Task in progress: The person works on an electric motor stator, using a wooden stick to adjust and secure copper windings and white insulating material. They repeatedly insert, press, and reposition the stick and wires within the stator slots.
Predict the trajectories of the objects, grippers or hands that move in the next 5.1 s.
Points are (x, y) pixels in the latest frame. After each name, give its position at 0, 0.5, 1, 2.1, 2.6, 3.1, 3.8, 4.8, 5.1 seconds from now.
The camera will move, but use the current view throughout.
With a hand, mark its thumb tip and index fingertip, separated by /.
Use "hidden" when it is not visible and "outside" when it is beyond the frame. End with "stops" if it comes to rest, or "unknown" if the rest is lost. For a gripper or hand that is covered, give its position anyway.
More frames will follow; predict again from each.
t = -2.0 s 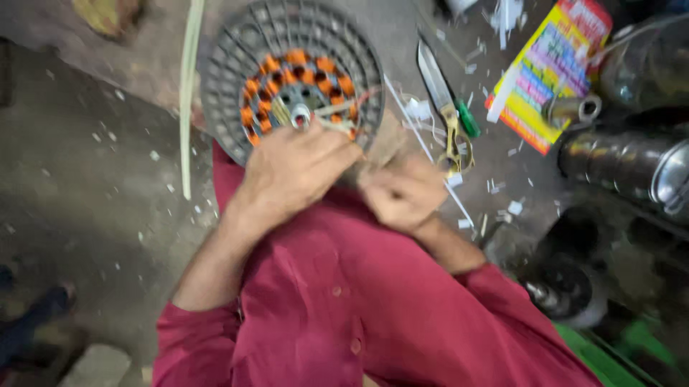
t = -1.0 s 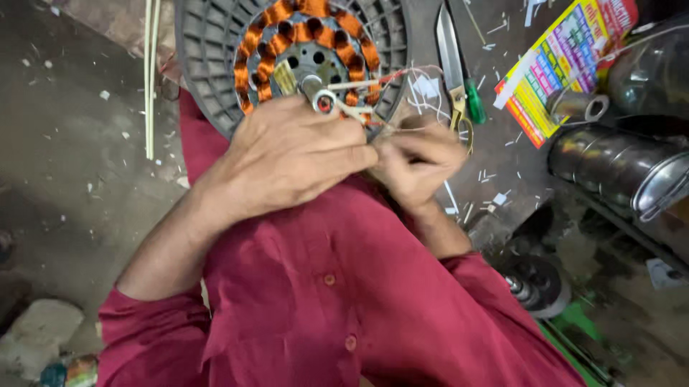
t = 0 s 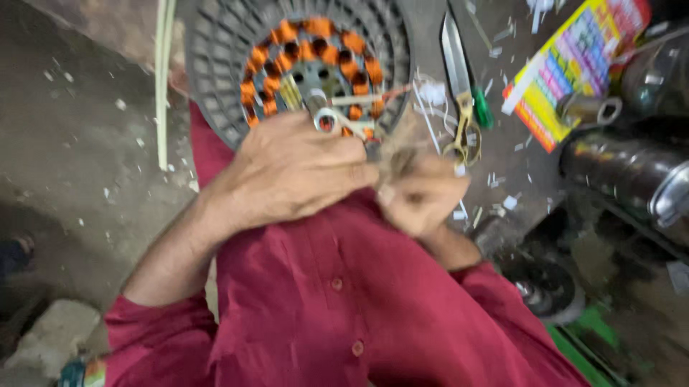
motor stator with copper windings: (312, 82) (310, 81) (309, 82) (308, 74) (299, 79) (305, 76) (300, 76) (288, 73) (292, 75)
left hand: (357, 178)/(370, 173) (359, 180)/(375, 180) (350, 174)/(362, 170) (347, 171)/(354, 154) (361, 154)/(358, 142) (344, 140)/(353, 139) (358, 132)/(369, 118) (381, 138)/(365, 130) (370, 144)/(369, 127)
right hand: (378, 175)/(384, 177) (376, 190)/(386, 190) (361, 211)/(392, 166) (403, 150)/(402, 119) (372, 130)/(378, 103) (364, 159)/(373, 136) (414, 120)/(423, 109) (408, 110)/(417, 110) (404, 111)/(408, 115)

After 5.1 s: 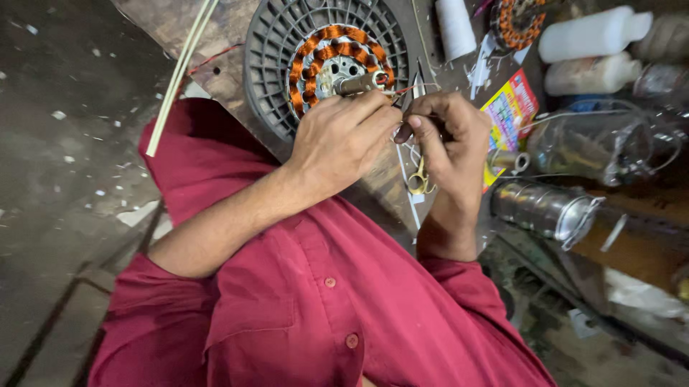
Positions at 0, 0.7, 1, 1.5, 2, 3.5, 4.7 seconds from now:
motor stator with copper windings: (340, 71) (346, 79) (347, 77) (357, 83) (353, 83) (353, 94) (359, 79)
left hand: (392, 132)/(394, 117) (390, 129)/(397, 118) (383, 135)/(393, 126) (390, 139)/(399, 130) (383, 148)/(393, 137) (387, 167)/(396, 159) (381, 144)/(386, 128)
right hand: (414, 113)/(418, 116) (400, 111)/(404, 115) (392, 125)/(390, 126) (376, 148)/(385, 142) (379, 159)/(381, 155) (387, 177)/(387, 174) (385, 141)/(395, 142)

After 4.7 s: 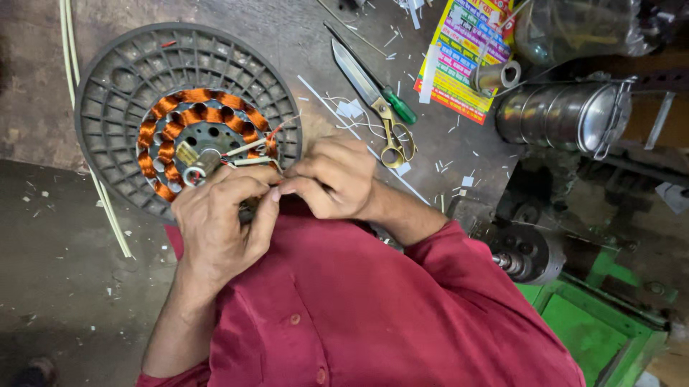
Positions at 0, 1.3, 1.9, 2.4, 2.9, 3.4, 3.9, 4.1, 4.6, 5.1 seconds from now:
motor stator with copper windings: (205, 145) (211, 144) (195, 150) (202, 141) (195, 146) (196, 149) (194, 151) (187, 148) (200, 148) (205, 141)
large brass-handled scissors: (379, 103) (321, 176) (344, 173) (308, 155) (339, 166) (313, 135) (362, 173) (342, 209) (312, 189) (298, 186)
left hand: (276, 186)/(257, 183) (281, 186)/(292, 167) (279, 164)/(263, 156) (284, 175)/(274, 177) (284, 166)/(268, 112) (285, 166)/(285, 120) (261, 203)/(247, 196) (256, 194)/(241, 195) (258, 209)/(263, 196) (263, 198)/(266, 190)
right hand: (282, 179)/(293, 175) (320, 227)/(336, 174) (344, 227)/(363, 191) (305, 213)/(339, 170) (331, 218)/(360, 188) (313, 197)/(331, 154) (352, 210)/(354, 198) (334, 226)/(347, 209) (312, 243)/(341, 205) (302, 245)/(314, 191)

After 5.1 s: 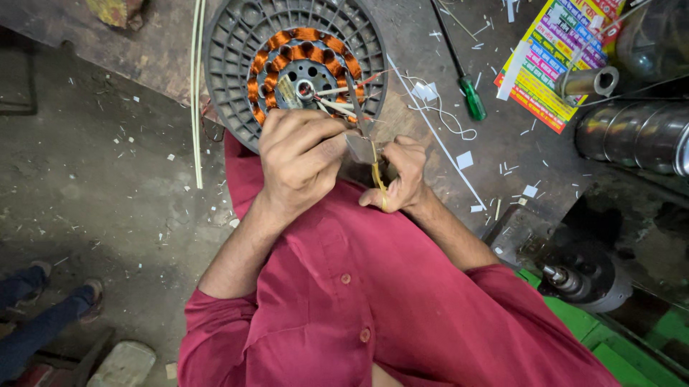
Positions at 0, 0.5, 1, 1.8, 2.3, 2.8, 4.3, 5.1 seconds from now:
motor stator with copper windings: (305, 80) (307, 79) (299, 77) (301, 93) (314, 101) (310, 102) (322, 105) (318, 100)
round grey ribbed plastic base: (295, 67) (295, 67) (295, 67) (294, 71) (320, 78) (320, 87) stops
large brass-handled scissors: (368, 151) (369, 150) (455, 133) (433, 118) (414, 105) stops
left hand: (340, 147)/(347, 137) (341, 152)/(352, 138) (369, 153)/(367, 144) (312, 194)/(236, 127) (311, 144)/(295, 97) (321, 146)/(319, 133) (317, 151)/(330, 141) (333, 151)/(326, 138)
right hand: (360, 207)/(379, 162) (370, 213)/(387, 173) (433, 192)/(420, 163) (415, 90)/(350, 14) (373, 164)/(378, 141) (343, 144)/(357, 123) (349, 159)/(353, 148) (344, 155)/(352, 139)

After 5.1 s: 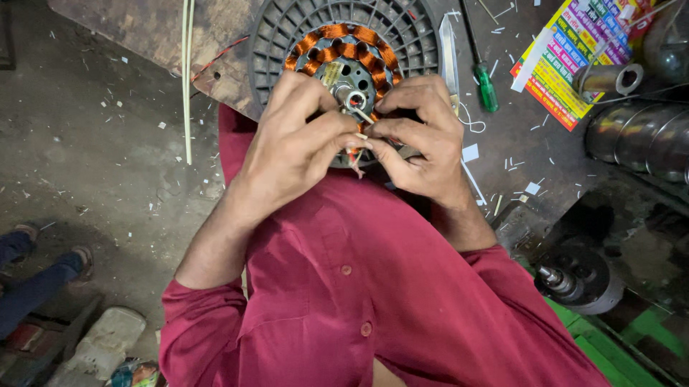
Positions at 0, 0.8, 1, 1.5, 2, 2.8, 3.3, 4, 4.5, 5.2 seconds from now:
left hand: (356, 141)/(350, 127) (357, 156)/(361, 145) (349, 153)/(350, 142) (339, 152)/(345, 140) (332, 151)/(342, 128) (341, 142)/(343, 128) (338, 132)/(346, 126) (349, 150)/(352, 144) (362, 162)/(345, 139) (352, 139)/(348, 130)
right hand: (365, 145)/(375, 129) (389, 173)/(399, 155) (380, 162)/(390, 139) (373, 170)/(382, 140) (359, 146)/(361, 130) (357, 140)/(365, 133) (369, 148)/(371, 142) (360, 154)/(372, 143) (379, 155)/(386, 135) (369, 145)/(368, 133)

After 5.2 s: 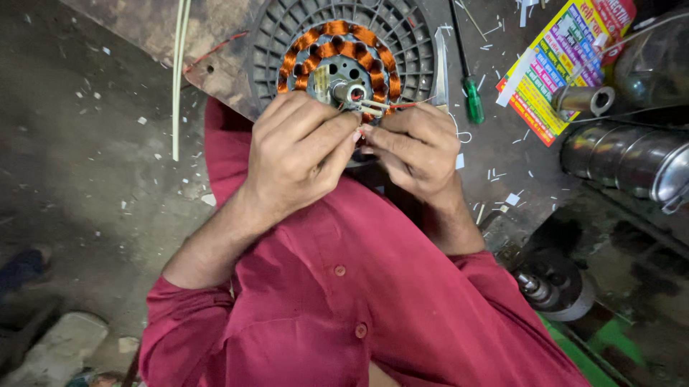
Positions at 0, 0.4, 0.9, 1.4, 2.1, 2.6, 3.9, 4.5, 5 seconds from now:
motor stator with copper windings: (339, 81) (342, 86) (345, 81) (347, 83) (347, 89) (352, 97) (346, 87) (341, 89) (341, 90)
left hand: (356, 133)/(354, 123) (345, 131)/(352, 112) (339, 136)/(358, 127) (346, 137)/(361, 133) (341, 166)/(289, 81) (372, 155)/(382, 138) (344, 138)/(352, 126) (340, 151)/(360, 142) (363, 152)/(355, 142)
right hand: (369, 143)/(370, 130) (364, 140)/(367, 127) (374, 147)/(380, 136) (371, 146)/(379, 135) (396, 139)/(429, 69) (392, 155)/(400, 147) (369, 151)/(378, 140) (368, 156)/(380, 147) (370, 152)/(377, 138)

